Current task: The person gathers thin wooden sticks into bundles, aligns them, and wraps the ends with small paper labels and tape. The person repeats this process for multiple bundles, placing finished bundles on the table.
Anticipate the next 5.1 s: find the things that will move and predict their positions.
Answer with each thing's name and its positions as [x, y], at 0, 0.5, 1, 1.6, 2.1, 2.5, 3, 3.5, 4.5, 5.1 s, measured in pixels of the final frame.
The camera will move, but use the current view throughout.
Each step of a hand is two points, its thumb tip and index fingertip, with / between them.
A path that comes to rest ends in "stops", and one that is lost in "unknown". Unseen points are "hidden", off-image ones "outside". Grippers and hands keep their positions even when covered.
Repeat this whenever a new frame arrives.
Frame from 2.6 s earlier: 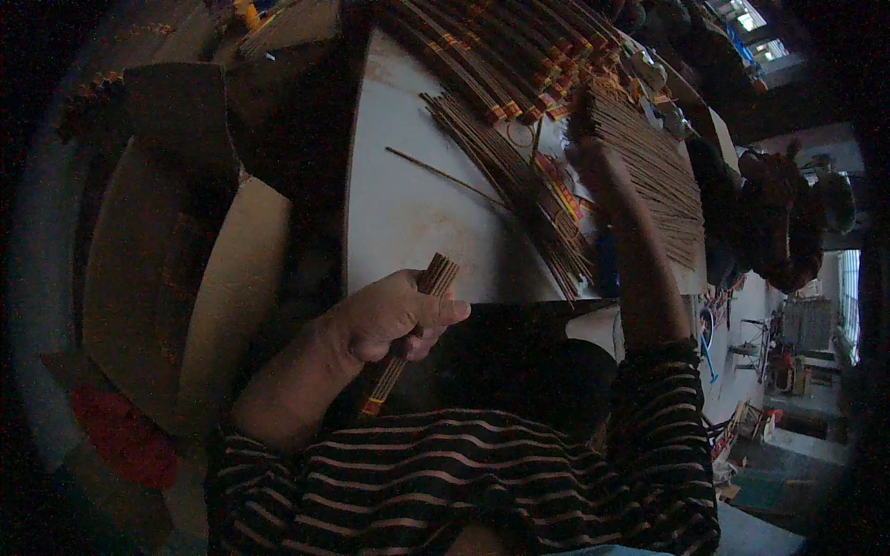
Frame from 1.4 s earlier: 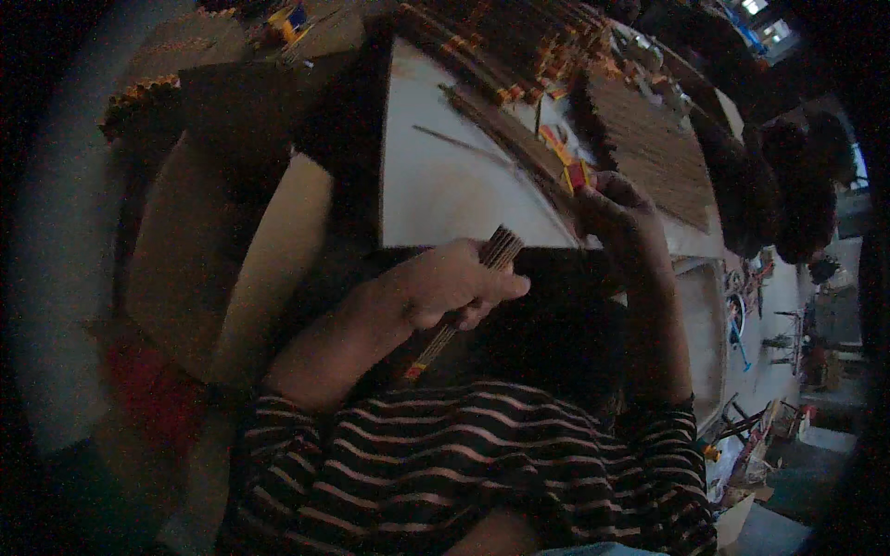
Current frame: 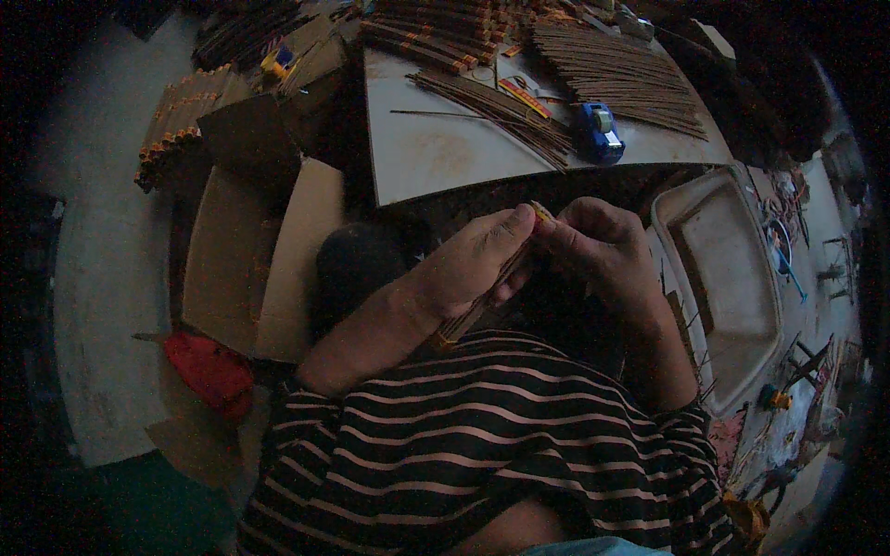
bundle of thin brown sticks: [481, 296] [488, 294] [493, 293] [530, 207] [503, 302] [500, 300] [495, 301] [492, 299] [550, 219] [526, 314]
red and yellow paper label: [540, 217] [542, 228] [546, 224] [543, 210] [547, 215] [555, 232] [553, 237] [552, 235] [560, 228] [572, 256]
left hand: [527, 208]/[547, 241] [522, 209]/[540, 258] [529, 207]/[542, 249] [533, 211]/[534, 223] [530, 214]/[546, 240] [535, 220]/[553, 264] [537, 220]/[557, 257] [530, 214]/[548, 255] [549, 227]/[556, 251] [566, 256]/[571, 293]
right hand: [545, 226]/[554, 238] [548, 238]/[568, 246] [549, 232]/[565, 237] [546, 232]/[549, 229] [547, 234]/[536, 217] [554, 245]/[543, 217] [555, 245]/[561, 191] [561, 254]/[571, 235] [561, 245]/[553, 230] [578, 274]/[571, 256]

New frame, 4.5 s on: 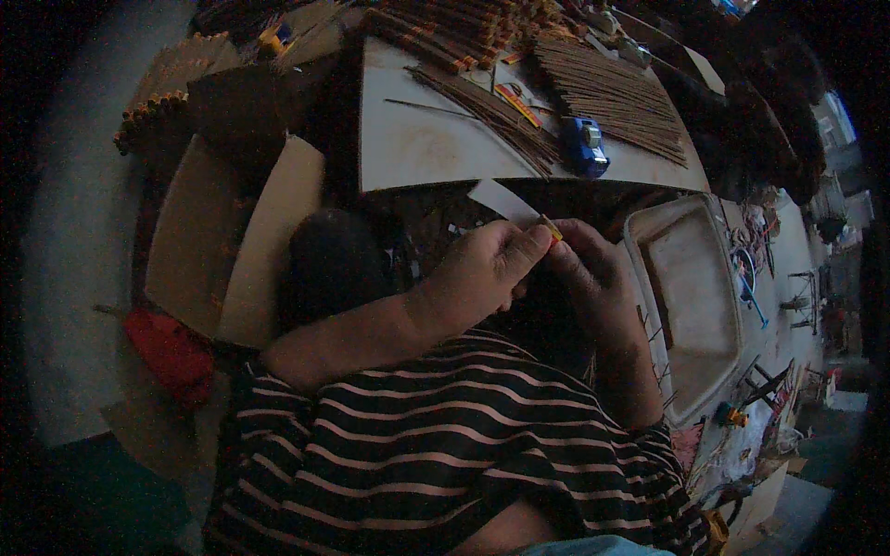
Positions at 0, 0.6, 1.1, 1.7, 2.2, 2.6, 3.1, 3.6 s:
bundle of thin brown sticks: [542, 222] [512, 312] [501, 315] [511, 313] [494, 286] [476, 287] [474, 282] [493, 273]
red and yellow paper label: [551, 232] [562, 260] [557, 279] [568, 306] [542, 237] [533, 229] [536, 230] [543, 230]
left hand: [544, 229]/[543, 254] [557, 259]/[555, 296] [545, 262]/[553, 302] [561, 271]/[558, 306] [529, 227]/[526, 259] [517, 213]/[522, 256] [516, 209]/[533, 260] [540, 225]/[538, 242]
right hand: [550, 249]/[542, 234] [567, 277]/[560, 260] [578, 289]/[563, 269] [581, 292]/[574, 292] [532, 260]/[544, 243] [535, 244]/[542, 240] [542, 235]/[542, 212] [531, 259]/[545, 212]

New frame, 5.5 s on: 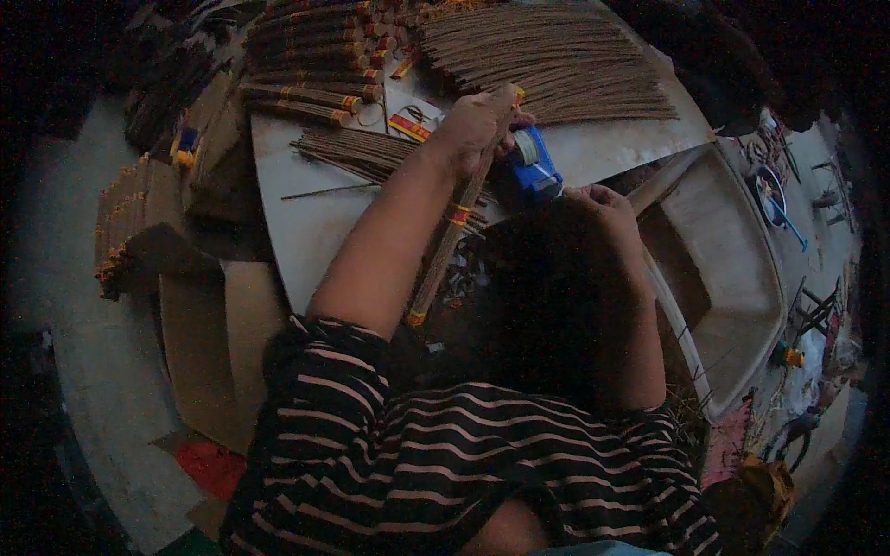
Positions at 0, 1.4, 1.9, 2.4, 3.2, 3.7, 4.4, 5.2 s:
bundle of thin brown sticks: [462, 213] [362, 457] [361, 482] [367, 481] [373, 493] [367, 487] [384, 473] [373, 481]
red and yellow paper label: [516, 96] [426, 342] [409, 376] [406, 374] [415, 419] [397, 412] [403, 407] [409, 402]
left hand: [513, 85]/[522, 109] [400, 330]/[436, 355] [376, 385]/[423, 400] [373, 381]/[422, 400] [351, 417]/[434, 431] [354, 404]/[405, 417] [375, 364]/[427, 390] [351, 394]/[416, 423]
right hand: [564, 187]/[563, 201] [441, 362]/[460, 350] [422, 388]/[452, 378] [422, 385]/[454, 365] [433, 430]/[423, 382] [440, 383]/[412, 321] [400, 369]/[411, 350] [426, 411]/[390, 342]

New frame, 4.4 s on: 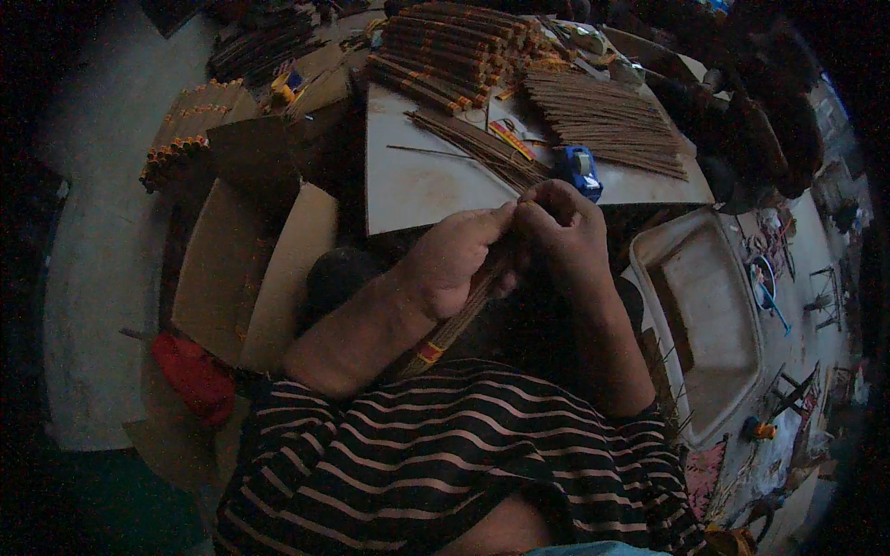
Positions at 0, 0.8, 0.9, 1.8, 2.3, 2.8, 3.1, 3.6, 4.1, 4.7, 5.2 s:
bundle of thin brown sticks: [459, 317] [457, 309] [457, 308] [381, 131] [401, 173] [390, 171] [374, 169] [325, 169] [228, 231] [276, 271] hidden
red and yellow paper label: [526, 217] [529, 217] [529, 218] [331, 59] [315, 65] [315, 63] [285, 62] [247, 146] [234, 186] hidden hidden
left hand: [508, 196]/[529, 231] [504, 190]/[531, 231] [505, 190]/[532, 230] [374, 56]/[361, 61] [336, 51]/[345, 65] [350, 69]/[363, 82] [352, 97]/[361, 118] [296, 115]/[314, 131] [240, 228]/[232, 220] [282, 283]/[278, 285] [275, 291]/[272, 290]
right hand: [520, 207]/[523, 206] [539, 224]/[518, 190] [539, 219]/[514, 189] [527, 226]/[526, 215] [433, 271]/[443, 254] [418, 274]/[432, 263] [406, 273]/[423, 263] [369, 270]/[380, 255] [462, 246]/[467, 241] [447, 258]/[450, 253] [479, 261]/[483, 254]

